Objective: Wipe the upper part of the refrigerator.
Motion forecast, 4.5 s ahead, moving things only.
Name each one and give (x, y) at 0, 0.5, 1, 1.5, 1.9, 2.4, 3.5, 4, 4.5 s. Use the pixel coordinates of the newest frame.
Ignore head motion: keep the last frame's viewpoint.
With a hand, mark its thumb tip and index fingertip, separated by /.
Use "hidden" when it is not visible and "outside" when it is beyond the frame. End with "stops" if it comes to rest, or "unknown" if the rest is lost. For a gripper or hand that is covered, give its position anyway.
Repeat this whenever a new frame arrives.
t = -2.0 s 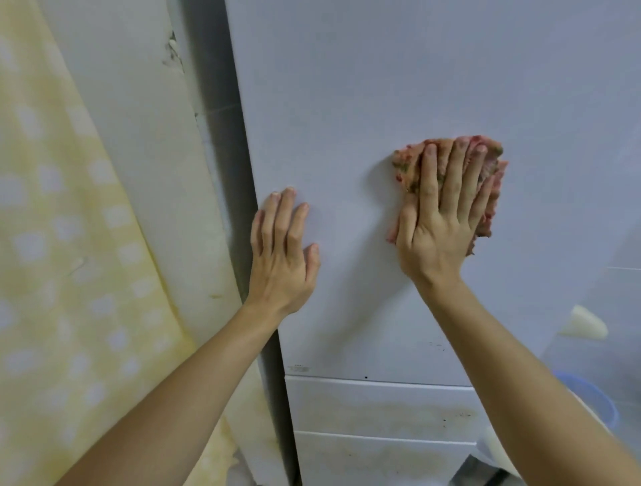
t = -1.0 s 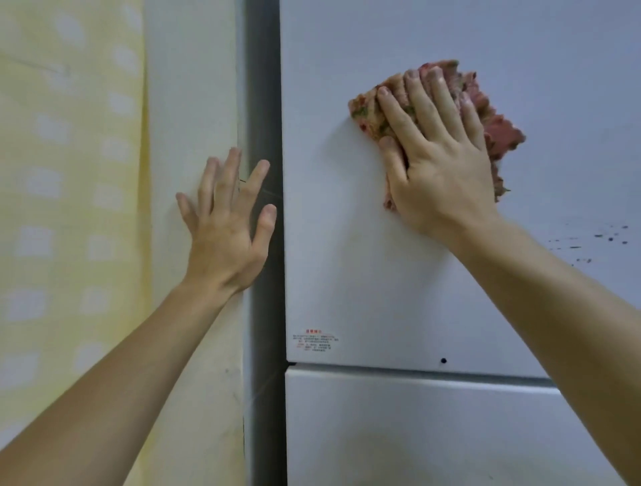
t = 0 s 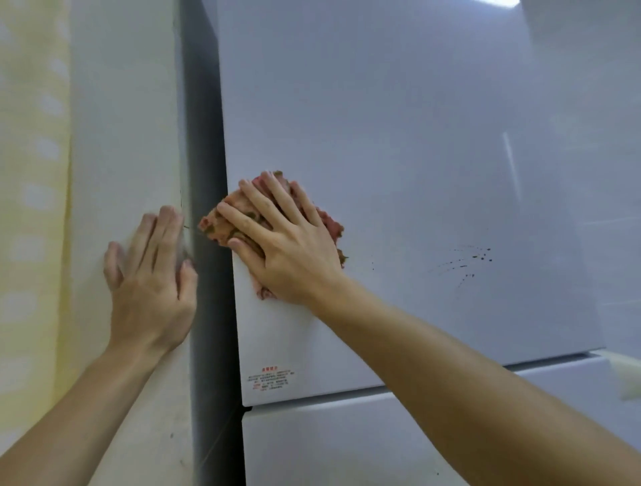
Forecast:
pink patterned cleaning cloth: (274, 230) (284, 332) (279, 273) (318, 232) (313, 346) (333, 261) (378, 329) (401, 257) (424, 244)
left hand: (183, 263)/(173, 212) (185, 268)/(173, 220) (184, 270)/(174, 223) (185, 275)/(176, 229) (185, 275)/(177, 228) (218, 282)/(214, 241) (283, 281)/(272, 250) (287, 284)/(278, 252) (329, 285)/(314, 247)
right hand: (236, 244)/(229, 205) (247, 348)/(237, 302) (244, 275)/(242, 235) (280, 242)/(274, 209) (282, 364)/(268, 322) (302, 263)/(301, 223) (349, 337)/(345, 294) (377, 253)/(379, 214) (397, 244)/(394, 206)

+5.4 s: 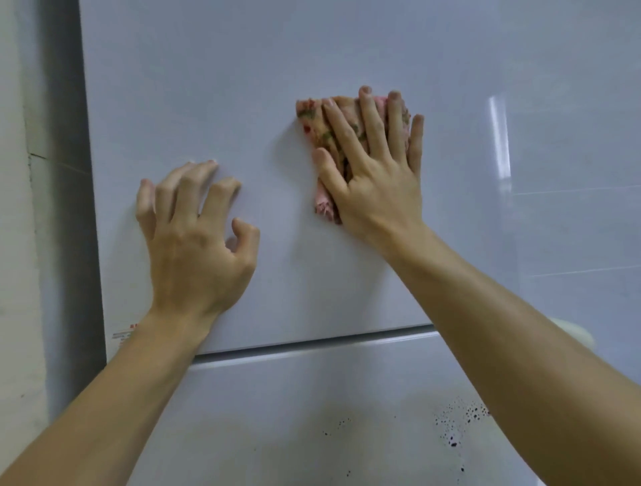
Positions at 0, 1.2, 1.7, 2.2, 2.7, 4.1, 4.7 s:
pink patterned cleaning cloth: (357, 152) (461, 268) (478, 162) (489, 222) (434, 274) (346, 170) (262, 249)
left hand: (234, 217)/(228, 187) (294, 224)/(258, 188) (293, 222)/(259, 188) (293, 223)/(257, 187) (291, 224)/(259, 186) (187, 224)/(183, 177) (151, 254)/(148, 209)
right hand: (324, 149)/(334, 98) (437, 266)/(448, 220) (472, 157)/(492, 118) (490, 212)/(525, 185) (409, 272)/(424, 225) (307, 159)/(323, 113) (236, 245)/(225, 203)

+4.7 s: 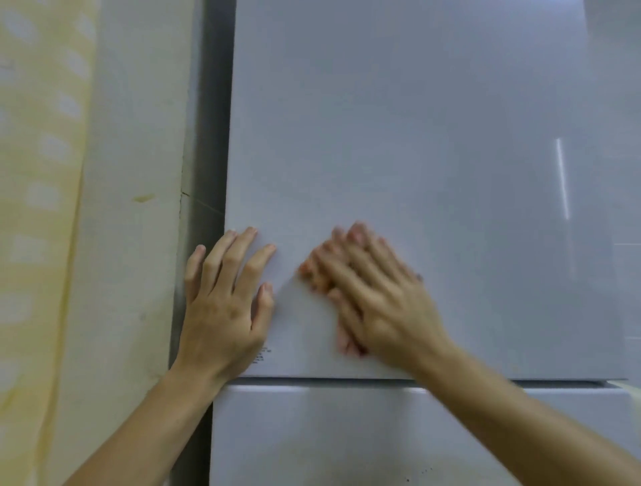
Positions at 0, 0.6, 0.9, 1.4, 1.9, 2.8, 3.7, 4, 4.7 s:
pink patterned cleaning cloth: (360, 287) (292, 318) (306, 254) (276, 267) (300, 189) (455, 270) (585, 282) (465, 239) (562, 239)
left hand: (264, 281)/(264, 242) (194, 266)/(184, 220) (176, 267)/(175, 220) (174, 268)/(174, 222) (176, 266)/(175, 222) (285, 261)/(285, 219) (291, 265)/(286, 223) (292, 265)/(286, 223) (304, 257)/(285, 219)
right hand: (337, 280)/(330, 242) (261, 324)/(257, 276) (276, 260)/(270, 219) (247, 265)/(248, 222) (273, 183)/(277, 147) (442, 264)/(455, 221) (601, 270)/(632, 244) (434, 230)/(449, 192) (554, 226)/(580, 194)

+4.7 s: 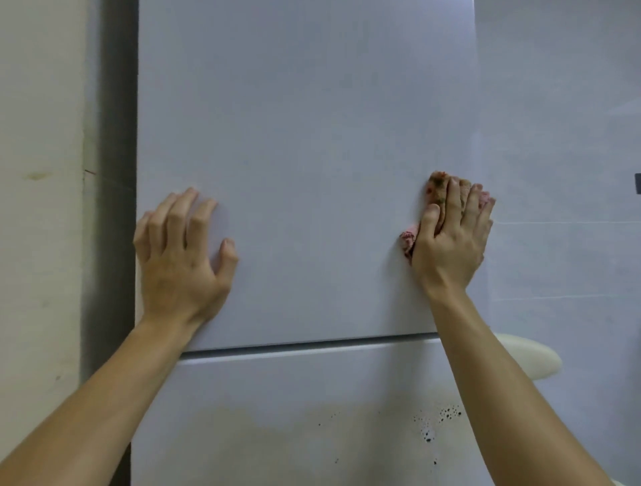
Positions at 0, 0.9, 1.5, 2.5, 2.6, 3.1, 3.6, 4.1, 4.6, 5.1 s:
pink patterned cleaning cloth: (447, 217) (441, 211) (314, 198) (189, 209) (192, 215) (212, 124) (207, 270) (389, 271) (230, 313) (400, 310)
left hand: (222, 236)/(202, 199) (222, 237)/(205, 199) (225, 238)/(206, 200) (114, 233)/(104, 200) (104, 240)/(93, 204) (94, 242)/(75, 199) (156, 271)/(143, 229) (173, 280)/(159, 237) (169, 293)/(160, 250) (186, 301)/(173, 260)
right hand: (440, 206)/(461, 180) (431, 200)/(450, 173) (296, 193)/(294, 154) (155, 203)/(157, 162) (164, 210)/(161, 168) (182, 106)/(193, 65) (186, 268)/(185, 225) (375, 261)/(405, 232) (215, 315)/(218, 272) (387, 310)/(407, 270)

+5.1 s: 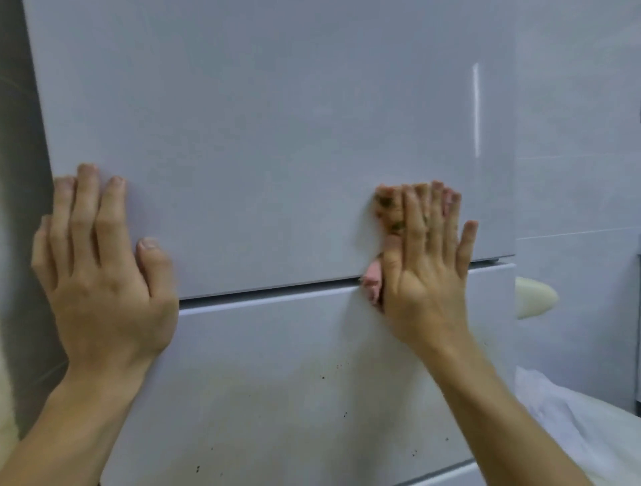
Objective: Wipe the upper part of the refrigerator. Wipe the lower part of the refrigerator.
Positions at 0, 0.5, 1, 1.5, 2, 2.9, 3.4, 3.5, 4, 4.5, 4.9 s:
pink patterned cleaning cloth: (414, 240) (461, 238) (284, 285) (120, 375) (139, 420) outside (144, 451) outside (264, 324) (260, 464) (284, 343)
left hand: (134, 237)/(109, 183) (157, 279)/(133, 219) (18, 355)/outside (11, 369)/outside (11, 372)/outside (14, 399)/outside (34, 415)/(9, 361) (53, 429)/(38, 372) (166, 419)/(128, 368) (165, 422)/(146, 368) (167, 422)/(151, 369)
right hand: (398, 242)/(421, 191) (450, 231)/(476, 192) (274, 283)/(265, 237) (63, 395)/(60, 329) (114, 425)/(88, 379) outside (107, 476)/(109, 405) outside/(117, 458) (237, 328)/(247, 278) (230, 468)/(224, 416) (256, 342)/(265, 294)

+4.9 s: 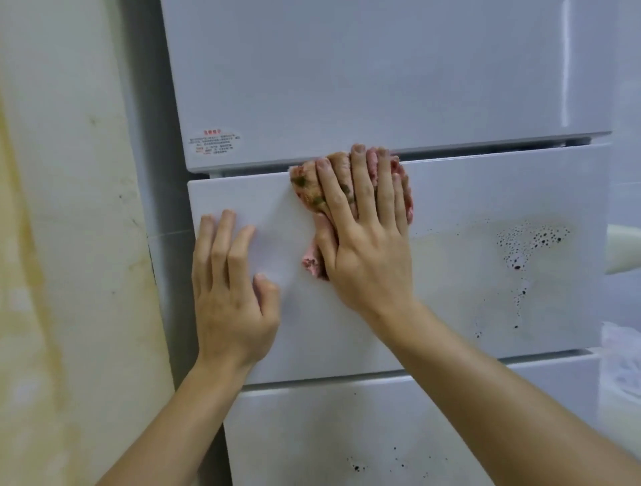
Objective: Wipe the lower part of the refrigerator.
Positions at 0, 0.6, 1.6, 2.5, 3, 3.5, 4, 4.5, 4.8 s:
pink patterned cleaning cloth: (353, 205) (383, 251) (390, 224) (380, 195) (336, 351) (319, 215) (317, 290) (252, 343) (255, 267)
left hand: (255, 269)/(242, 223) (269, 267)/(249, 223) (293, 261)/(282, 216) (263, 258)/(263, 211) (243, 259)/(239, 215) (221, 266)/(219, 219) (221, 276)/(216, 226) (162, 274)/(135, 227) (157, 276)/(135, 227)
right hand: (328, 203)/(336, 158) (363, 249)/(366, 203) (359, 233)/(377, 175) (354, 198)/(362, 153) (329, 363)/(304, 320) (290, 211)/(292, 165) (296, 294)/(280, 253) (225, 367)/(214, 306) (237, 287)/(239, 232)

